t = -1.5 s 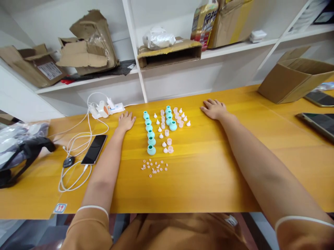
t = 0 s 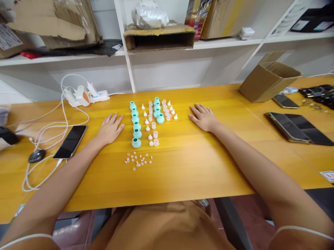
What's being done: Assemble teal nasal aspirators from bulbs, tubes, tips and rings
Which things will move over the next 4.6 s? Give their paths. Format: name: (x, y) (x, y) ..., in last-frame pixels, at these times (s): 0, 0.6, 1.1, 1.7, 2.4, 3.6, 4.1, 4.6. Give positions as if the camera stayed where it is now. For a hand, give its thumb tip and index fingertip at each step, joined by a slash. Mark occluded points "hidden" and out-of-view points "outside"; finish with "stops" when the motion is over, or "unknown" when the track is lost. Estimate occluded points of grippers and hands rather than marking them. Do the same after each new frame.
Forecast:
white nozzle tip: (151, 143) (151, 143) (151, 143) (151, 143) (152, 144) (147, 158) (146, 160) (146, 161)
left hand: (123, 125)/(121, 116) (122, 129)/(122, 121) (131, 146)/(132, 139) (137, 147)/(134, 138) (135, 153)/(137, 154) (143, 161)/(142, 158) (144, 165)/(143, 162) (145, 167)/(142, 163)
right hand: (190, 115)/(190, 107) (196, 110)/(191, 107) (156, 144)/(155, 139) (155, 146)/(153, 140) (153, 144)/(154, 142) (148, 157)/(152, 156) (148, 158)/(150, 158) (148, 161)/(150, 160)

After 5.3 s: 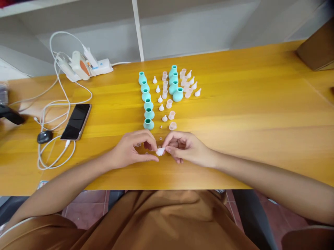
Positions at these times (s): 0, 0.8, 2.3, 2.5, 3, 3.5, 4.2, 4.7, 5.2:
white nozzle tip: (160, 151) (139, 136) hidden hidden (131, 130) stops
clear plastic tube: (173, 126) (173, 126) (171, 139) (164, 150) (164, 152) (163, 157) (164, 159) (166, 158) (173, 149)
left hand: (160, 161)/(157, 153) (135, 137)/(135, 135) (147, 144)/(147, 144) (156, 153)/(157, 151) (156, 156)/(161, 155) (160, 162)/(158, 160) (159, 164)/(159, 162) (142, 144)/(141, 143) (134, 132)/(132, 131)
right hand: (163, 151)/(164, 150) (180, 128)/(173, 121) (170, 145)/(172, 142) (164, 156)/(165, 152) (163, 159)/(164, 156) (165, 163)/(164, 159) (165, 165)/(163, 161) (167, 166)/(165, 161) (171, 158)/(171, 150)

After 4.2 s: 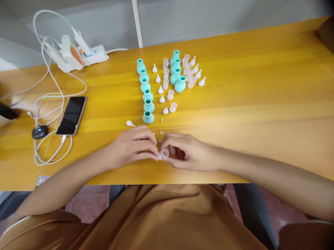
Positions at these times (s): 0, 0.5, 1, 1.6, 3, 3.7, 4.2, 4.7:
white nozzle tip: (129, 124) (129, 123) (128, 123) (155, 141) (158, 140) (158, 143) (163, 143) (182, 124)
clear plastic tube: (164, 154) (166, 153) (174, 143) (165, 144) (166, 143) (165, 144) (167, 144) (170, 127)
left hand: (159, 159)/(159, 157) (140, 139)/(140, 138) (132, 125)/(130, 125) (154, 143)/(154, 139) (156, 145)/(154, 142) (156, 146)/(155, 141) (145, 131)/(145, 126) (147, 122)/(145, 114)
right hand: (165, 160)/(163, 156) (168, 160)/(166, 156) (172, 152)/(172, 144) (166, 151)/(165, 147) (169, 150)/(166, 144) (166, 153)/(163, 146) (161, 149)/(162, 144) (172, 130)/(171, 125)

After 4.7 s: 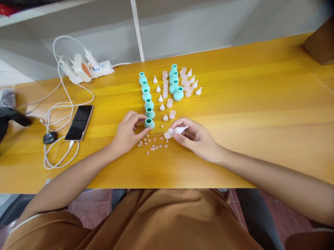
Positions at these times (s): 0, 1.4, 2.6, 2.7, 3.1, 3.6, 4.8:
teal bulb: (150, 124) (151, 149) (153, 149) (154, 150) (191, 114) (213, 63) (209, 68)
white nozzle tip: (181, 130) (177, 148) (175, 142) (175, 141) (209, 97) (221, 45) (220, 48)
clear plastic tube: (170, 133) (166, 148) (168, 145) (168, 144) (202, 105) (218, 52) (216, 57)
left hand: (149, 128)/(147, 120) (160, 157)/(160, 146) (160, 160)/(164, 141) (161, 160)/(165, 141) (163, 158)/(158, 126) (153, 147)/(162, 137) (148, 138)/(154, 141)
right hand: (171, 135)/(171, 131) (171, 154)/(171, 151) (176, 141)/(182, 147) (177, 140)/(186, 150) (202, 86)/(201, 108) (236, 14)/(252, 42) (176, 122)/(172, 111)

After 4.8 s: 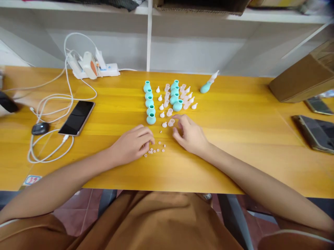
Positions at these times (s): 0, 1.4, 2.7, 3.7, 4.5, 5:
white nozzle tip: (164, 125) (165, 143) (159, 153) (159, 157) (161, 152) (157, 144)
left hand: (148, 141)/(152, 144) (158, 150)/(153, 145) (159, 160)/(152, 154) (158, 166)/(151, 158) (158, 169)/(156, 153) (156, 151)/(155, 144)
right hand: (173, 130)/(171, 119) (169, 141)/(168, 142) (164, 152)/(162, 151) (162, 156)/(161, 156) (164, 152)/(161, 152) (183, 121)/(180, 123)

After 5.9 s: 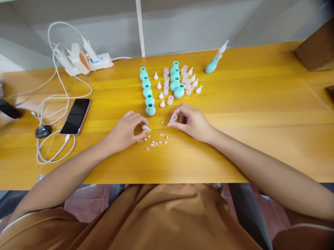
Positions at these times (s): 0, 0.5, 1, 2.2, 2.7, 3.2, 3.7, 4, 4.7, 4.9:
white nozzle tip: (146, 128) (153, 123) stops
clear plastic tube: (174, 118) (174, 123) (174, 119) (163, 146) (163, 146) (163, 146) (166, 142) stops
left hand: (148, 129)/(146, 128) (143, 134)/(144, 134) (145, 138)/(146, 139) (160, 150)/(158, 146) (159, 149)/(158, 146) (159, 150)/(160, 147) (156, 149)/(167, 143) (155, 148)/(168, 141) (155, 148)/(169, 141) (157, 146)/(162, 135)
right hand: (166, 124)/(174, 119) (166, 130)/(173, 120) (170, 127)/(169, 120) (162, 153)/(162, 146) (161, 152)/(162, 146) (162, 153)/(163, 146) (165, 149)/(166, 141) stops

